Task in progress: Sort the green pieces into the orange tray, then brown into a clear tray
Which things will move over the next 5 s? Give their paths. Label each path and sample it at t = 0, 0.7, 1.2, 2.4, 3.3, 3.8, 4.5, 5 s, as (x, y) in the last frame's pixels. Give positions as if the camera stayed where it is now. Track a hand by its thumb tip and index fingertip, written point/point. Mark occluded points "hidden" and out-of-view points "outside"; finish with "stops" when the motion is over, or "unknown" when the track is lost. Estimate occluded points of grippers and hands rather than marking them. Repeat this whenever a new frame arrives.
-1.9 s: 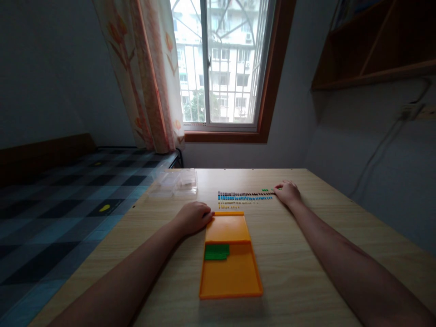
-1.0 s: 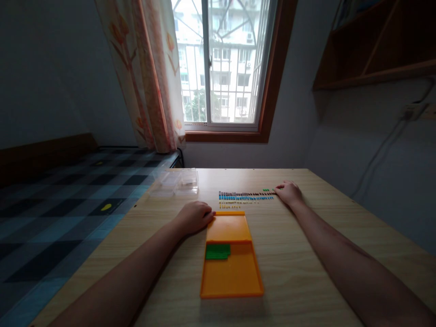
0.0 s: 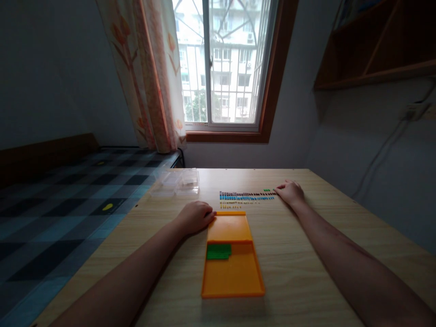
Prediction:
small green piece: hidden hidden hidden hidden hidden (274, 191) (248, 235) (240, 263)
right hand: (275, 189)/(277, 188) (276, 190)/(278, 189) (277, 190)/(278, 190) (274, 190)/(274, 191) (275, 190)/(275, 190) (275, 188)/(275, 189) (251, 236)/(249, 240) (243, 267)/(239, 272)

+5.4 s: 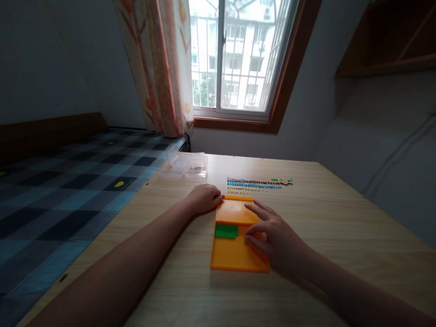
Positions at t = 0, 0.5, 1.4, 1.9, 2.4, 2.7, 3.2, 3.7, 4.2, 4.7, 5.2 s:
small green piece: (246, 241) (239, 239) (238, 237) (246, 243) (244, 240) (242, 242) (238, 238) (239, 238) (236, 238) (236, 239) hidden
right hand: (250, 237)/(246, 240) (244, 240)/(238, 243) (252, 244)/(234, 239) (257, 240)/(245, 242) (249, 239)/(245, 244) (250, 238)/(242, 240) (247, 241)/(237, 243) (250, 240)/(240, 242) (245, 243)/(236, 245) (245, 243)/(235, 245) (271, 200)/(263, 198)

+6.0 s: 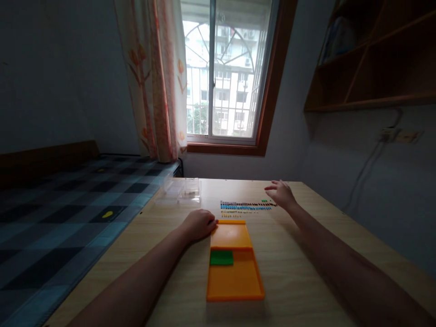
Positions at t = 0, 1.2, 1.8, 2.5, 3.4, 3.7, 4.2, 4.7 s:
small green piece: (264, 201) (263, 199) (257, 191) (248, 275) hidden hidden hidden hidden
small green piece: (266, 201) (264, 199) (257, 191) hidden hidden hidden hidden hidden
right hand: (267, 191)/(265, 190) (264, 199)/(263, 200) (258, 191)/(257, 192) (250, 273)/(244, 277) (255, 268)/(250, 273) (255, 269)/(252, 272) (254, 273)/(253, 273) (251, 269)/(245, 274)

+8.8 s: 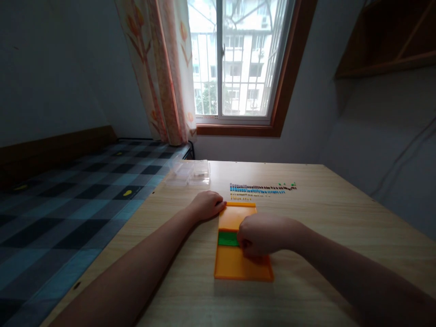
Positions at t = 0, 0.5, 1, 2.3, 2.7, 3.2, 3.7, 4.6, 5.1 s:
small green piece: (247, 251) (247, 251) (247, 251) (247, 251) (247, 251) (247, 251) (242, 241) (242, 236) (241, 237)
right hand: (249, 253)/(249, 254) (238, 249)/(243, 250) (231, 245)/(240, 246) (247, 238)/(249, 239) (260, 250)/(254, 252) (250, 228)/(245, 232) (252, 244)/(246, 246) (250, 238)/(242, 243) (251, 236)/(245, 239)

